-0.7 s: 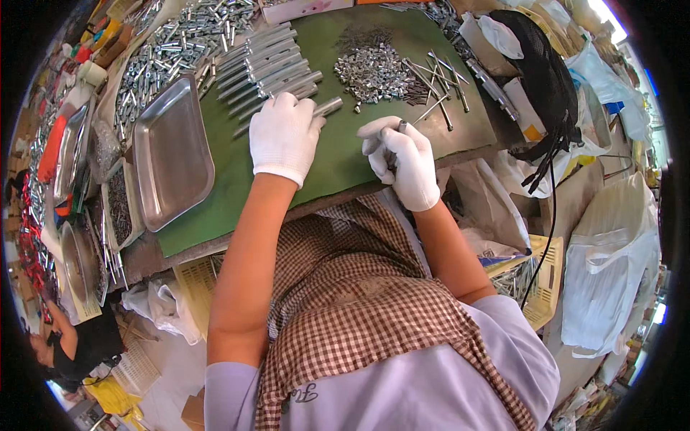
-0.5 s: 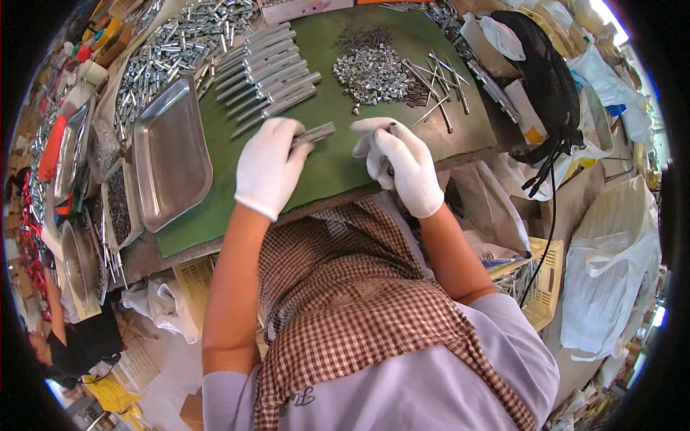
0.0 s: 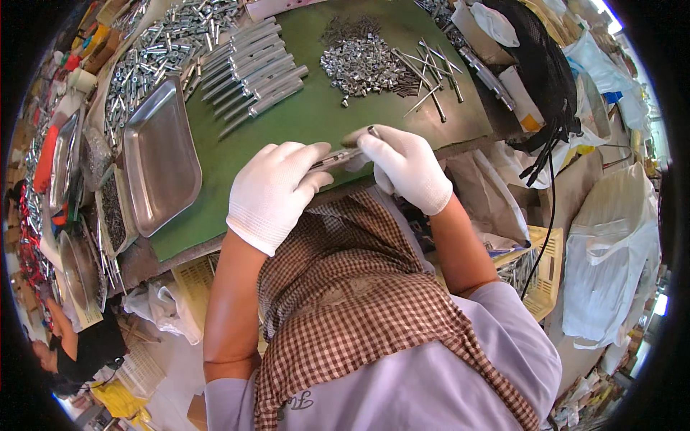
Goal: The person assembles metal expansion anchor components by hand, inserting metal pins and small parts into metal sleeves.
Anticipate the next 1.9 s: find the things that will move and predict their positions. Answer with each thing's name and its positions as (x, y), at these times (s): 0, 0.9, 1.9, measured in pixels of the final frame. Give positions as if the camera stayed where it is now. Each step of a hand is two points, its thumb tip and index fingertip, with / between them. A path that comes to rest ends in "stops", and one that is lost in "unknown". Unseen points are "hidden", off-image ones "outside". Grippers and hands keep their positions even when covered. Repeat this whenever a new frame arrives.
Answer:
dark metal rod: (376, 144) (390, 109) (394, 118)
left hand: (321, 179)/(322, 149) (333, 176)/(339, 161) (338, 171)/(340, 159)
right hand: (363, 140)/(357, 151) (371, 116)/(373, 113) (373, 124)/(377, 117)

